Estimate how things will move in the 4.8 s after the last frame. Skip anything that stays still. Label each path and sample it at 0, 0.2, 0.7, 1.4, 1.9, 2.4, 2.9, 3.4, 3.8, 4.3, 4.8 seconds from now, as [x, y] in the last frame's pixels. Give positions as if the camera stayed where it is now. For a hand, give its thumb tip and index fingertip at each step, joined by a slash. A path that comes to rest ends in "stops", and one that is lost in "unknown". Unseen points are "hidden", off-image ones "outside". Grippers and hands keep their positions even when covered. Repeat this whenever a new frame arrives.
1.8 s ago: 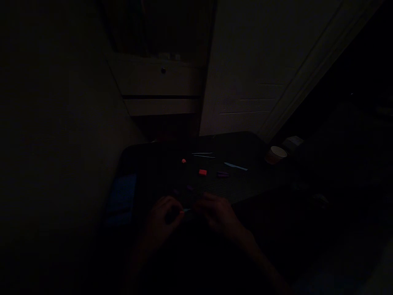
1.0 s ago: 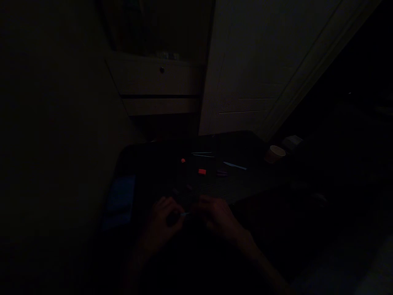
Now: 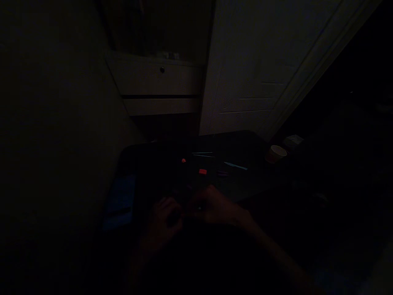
right hand: [188, 215]/[185, 214] [187, 208]/[184, 210] [187, 211]/[182, 212] [184, 213]/[179, 213] [184, 213]/[183, 213] [189, 210]/[187, 211] [188, 206]/[187, 207] [191, 202]/[192, 206] [194, 206]/[193, 209] [192, 207]/[192, 208] [191, 209]/[189, 210]

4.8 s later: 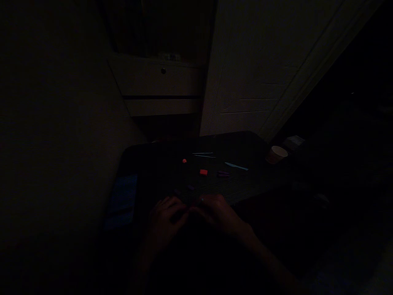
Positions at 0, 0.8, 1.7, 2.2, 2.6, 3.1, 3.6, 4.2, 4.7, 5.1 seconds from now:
left hand: [186, 211]/[188, 211] [186, 211]/[187, 212] [183, 213]/[185, 210] [183, 215]/[186, 215] [183, 215]/[186, 215] [182, 214]/[185, 214] [182, 211]/[184, 212] [182, 212]/[185, 199] stops
right hand: [191, 210]/[190, 211] [195, 208]/[194, 209] [200, 217]/[193, 215] [199, 216]/[189, 217] [204, 218]/[189, 216] [204, 216]/[191, 215] [202, 212]/[193, 213] [201, 215]/[187, 213] [198, 216]/[184, 215] [205, 217]/[189, 211]

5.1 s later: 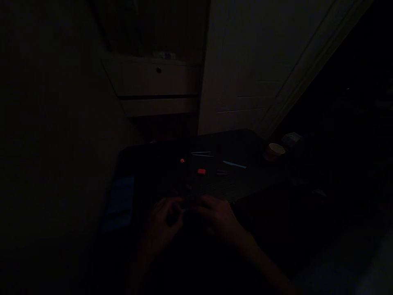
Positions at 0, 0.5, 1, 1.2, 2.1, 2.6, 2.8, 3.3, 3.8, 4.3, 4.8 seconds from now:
right hand: [203, 216]/[188, 211] [206, 217]/[191, 210] [196, 211]/[190, 211] [195, 209]/[185, 209] [189, 207]/[186, 206] [188, 208]/[185, 206] [188, 208]/[185, 206] [189, 206]/[188, 206] [190, 208]/[187, 208] [188, 208]/[187, 209] [185, 207]/[184, 208]

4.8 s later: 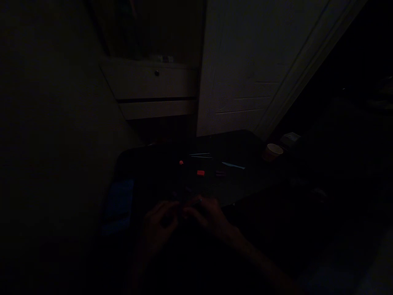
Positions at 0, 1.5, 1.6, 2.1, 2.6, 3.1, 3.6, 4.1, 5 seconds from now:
left hand: [175, 213]/[181, 205] [180, 212]/[182, 202] [180, 212]/[182, 202] [179, 213]/[183, 203] [182, 215]/[186, 205] [178, 216]/[183, 213] [182, 215]/[186, 215] stops
right hand: [183, 210]/[182, 211] [188, 211]/[186, 211] [187, 211]/[185, 211] [185, 213]/[183, 213] [196, 217]/[195, 217] [201, 220]/[193, 219] [196, 217]/[192, 215] stops

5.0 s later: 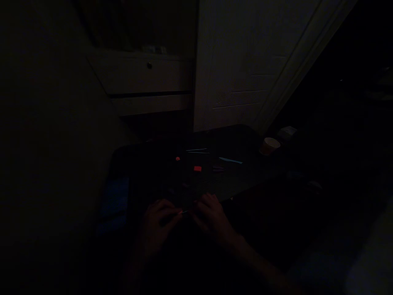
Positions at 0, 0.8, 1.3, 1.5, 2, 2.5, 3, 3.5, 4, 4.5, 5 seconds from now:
right hand: [191, 212]/[191, 213] [196, 209]/[195, 210] [192, 210]/[190, 212] [193, 210]/[192, 213] [194, 210]/[191, 213] [195, 210]/[191, 210] [196, 211]/[188, 213] [201, 215]/[190, 213] [202, 208]/[195, 209] [200, 209]/[192, 210] [198, 209]/[191, 209]

